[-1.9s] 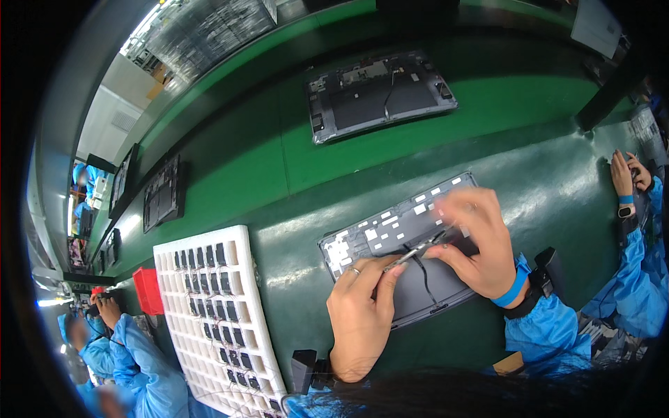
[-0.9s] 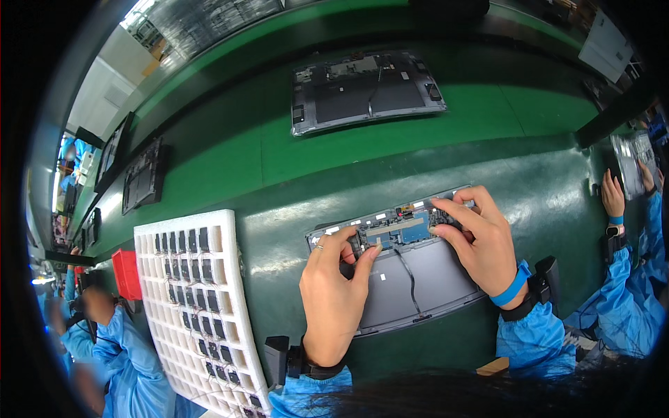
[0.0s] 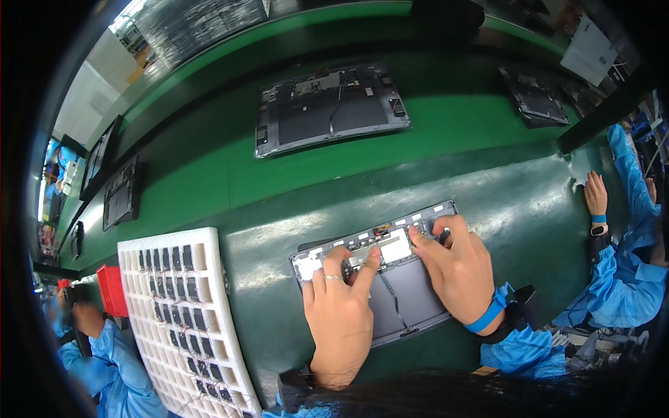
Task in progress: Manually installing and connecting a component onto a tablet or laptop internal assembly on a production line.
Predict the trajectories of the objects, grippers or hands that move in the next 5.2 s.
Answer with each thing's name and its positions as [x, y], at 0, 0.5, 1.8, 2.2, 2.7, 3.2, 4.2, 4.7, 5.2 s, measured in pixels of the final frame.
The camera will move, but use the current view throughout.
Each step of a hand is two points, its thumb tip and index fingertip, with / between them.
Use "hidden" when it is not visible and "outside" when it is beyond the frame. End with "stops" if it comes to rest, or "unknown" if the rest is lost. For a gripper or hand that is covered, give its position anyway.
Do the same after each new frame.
gray tablet housing: [385, 277] [381, 276] [399, 265] [403, 271] [408, 269] [413, 284] [463, 315] [327, 142] [200, 175]
gray tablet housing: [329, 109] [329, 109] [329, 109] [329, 109] [329, 109] [329, 109] [273, 110] [209, 102] [395, 281]
circuit board with metal shields: [385, 249] [362, 229] [402, 211] [400, 206] [410, 216] [422, 237] [172, 118] stops
left hand: [353, 286]/[373, 254] [378, 287]/[393, 251] [370, 290]/[390, 249] [399, 292]/[403, 253] [415, 312]/[407, 272] [418, 311]/[408, 276] [232, 138]/[206, 156] [160, 172]/[155, 169] [334, 305]/[290, 287]
right hand: [421, 252]/[414, 235] [435, 271]/[430, 250] [415, 314]/[425, 298] [443, 324]/[449, 302] [467, 260]/[475, 242] [466, 253]/[471, 219] [459, 316]/[454, 276] [392, 174]/[390, 135] [490, 181]/[481, 169]

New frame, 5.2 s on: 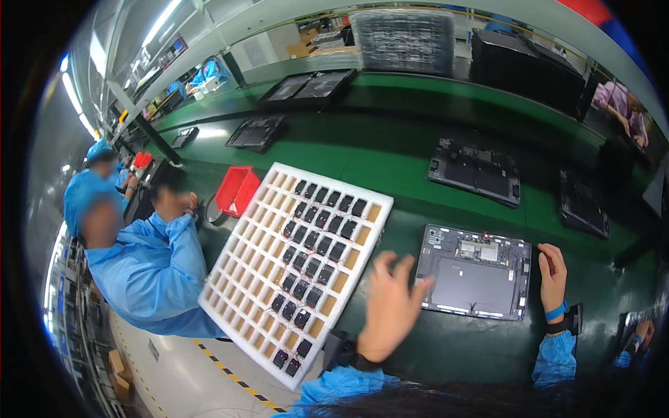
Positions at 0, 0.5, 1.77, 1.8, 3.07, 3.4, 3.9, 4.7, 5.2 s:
circuit board with metal shields: [481, 250] [481, 250] [481, 250] [481, 250] [481, 250] [481, 250] [481, 250] [486, 256] [496, 248]
small black wired speaker: [346, 203] [346, 209] hidden hidden hidden [470, 273] [460, 263] [441, 263] [444, 260]
left hand: [425, 282]/[406, 258] [331, 197]/[332, 198] [395, 247]/[395, 238] [389, 243]/[391, 234] [468, 263]/[461, 236] [471, 262]/[466, 237] [483, 261]/[479, 257] [465, 252]/[461, 254] [475, 265]/[478, 261]
right hand: [542, 257]/[540, 248] [540, 274]/[534, 271] [519, 297]/[536, 263] [519, 297]/[536, 263] [512, 249]/[493, 246] [494, 267]/[492, 256] [503, 252]/[495, 251] [495, 254]/[498, 246] [491, 263]/[478, 276]

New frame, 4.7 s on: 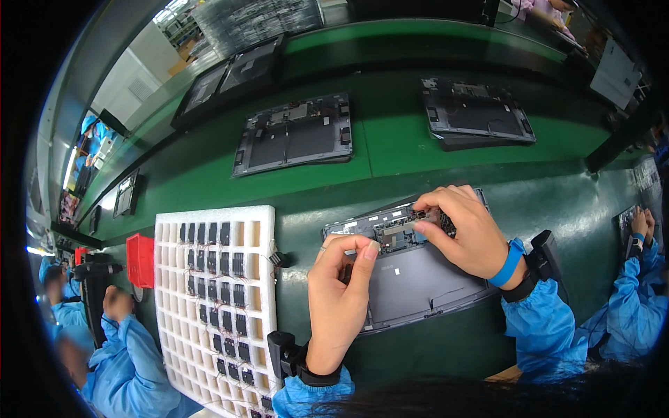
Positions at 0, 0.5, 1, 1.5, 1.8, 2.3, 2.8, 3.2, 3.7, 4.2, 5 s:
circuit board with metal shields: [410, 233] [415, 229] [412, 229] [407, 233] [404, 226] [432, 245] [437, 248] [440, 248] stops
small black wired speaker: [346, 273] [345, 271] [345, 268] [340, 265] [346, 272] [357, 284] hidden hidden hidden hidden hidden
left hand: [374, 245]/[372, 246] [393, 261]/[393, 258] [367, 245]/[365, 246] [361, 243]/[360, 245] unknown
right hand: [423, 224]/[423, 213] [414, 257]/[402, 276] [425, 212]/[427, 195] [413, 220]/[413, 209] [415, 224]/[420, 213] [435, 235]/[428, 226] [438, 237]/[432, 227] stops

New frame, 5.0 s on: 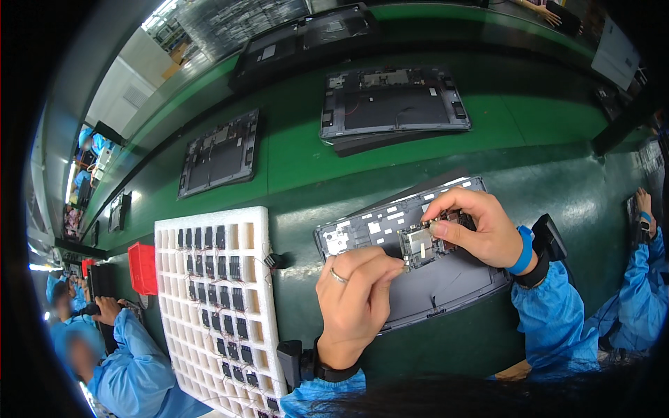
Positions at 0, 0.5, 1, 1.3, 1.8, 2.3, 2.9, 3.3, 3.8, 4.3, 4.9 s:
circuit board with metal shields: [431, 242] [431, 238] [425, 243] [431, 237] [436, 242] [403, 235] [396, 233] [396, 231] [413, 211] [427, 169] [412, 156]
small black wired speaker: hidden [361, 283] [360, 282] hidden hidden hidden hidden hidden [347, 241] stops
left hand: [389, 262]/[391, 261] [392, 259]/[392, 252] [393, 259]/[395, 254] [388, 254]/[390, 248] [397, 251]/[393, 235] [379, 247]/[365, 243] [376, 247]/[370, 222] [379, 245]/[376, 221] [411, 264]/[410, 229] [424, 265]/[425, 229] [437, 277]/[434, 248]
right hand: [433, 229]/[425, 220] [435, 227]/[430, 214] [432, 230]/[430, 221] [428, 229]/[426, 218] [463, 227]/[472, 182] [446, 217]/[443, 191] [442, 216]/[437, 194] [444, 220]/[439, 196] [438, 188]/[443, 166] [456, 245]/[468, 221] [456, 234]/[472, 186]

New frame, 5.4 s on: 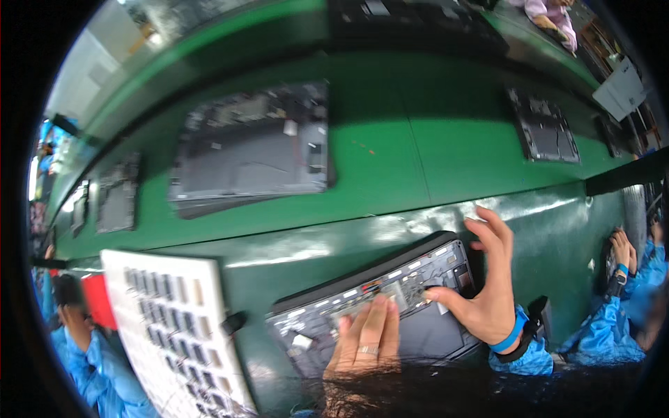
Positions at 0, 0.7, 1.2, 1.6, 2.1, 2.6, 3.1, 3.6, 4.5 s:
gray tablet housing: [373, 319] [379, 375] [171, 235] [197, 359] stops
gray tablet housing: [251, 144] [241, 120] [320, 282] [416, 295] [414, 315] [414, 311] [416, 314] [415, 311] [410, 313]
circuit board with metal shields: [376, 301] [152, 300] stops
small black wired speaker: [234, 323] [234, 323] [234, 323] [234, 323] [245, 326] [255, 336] hidden hidden [259, 335]
left hand: [399, 331]/[391, 304] [179, 147]/[172, 154] [247, 360]/[201, 318] [286, 346]/[245, 341] [245, 328]/[229, 308] [277, 337]/[266, 318] [260, 335]/[246, 328] [258, 325]/[252, 311] [266, 329]/[243, 310]
right hand: [429, 293]/[468, 222] [440, 314]/[416, 303] [432, 175]/[420, 130] [484, 265]/[483, 239] [468, 287]/[470, 254] [472, 281]/[473, 252] [474, 279]/[472, 252] [478, 275]/[475, 250] [480, 275]/[473, 250]

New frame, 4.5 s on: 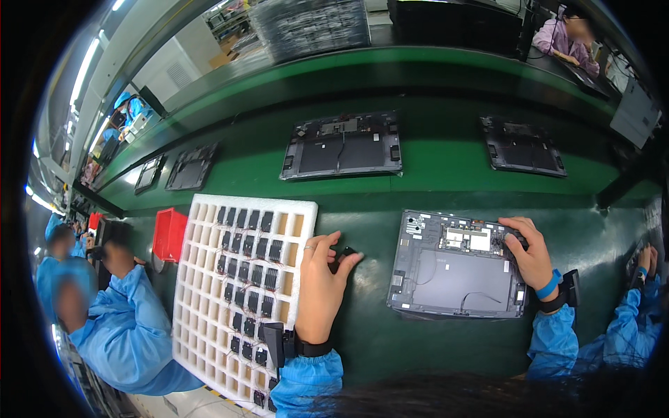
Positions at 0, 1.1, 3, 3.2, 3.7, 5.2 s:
small black wired speaker: [346, 255] hidden [331, 272] stops
left hand: [351, 254]/[340, 236] [322, 242]/[322, 237] [413, 269]/[421, 248] [423, 265]/[432, 260] [437, 268]/[436, 255] [429, 253]/[425, 253]
right hand: [508, 238]/[503, 222] [493, 239]/[490, 220] [423, 278]/[407, 288] [458, 254]/[447, 237] [452, 252]/[450, 253] [477, 238]/[481, 229]

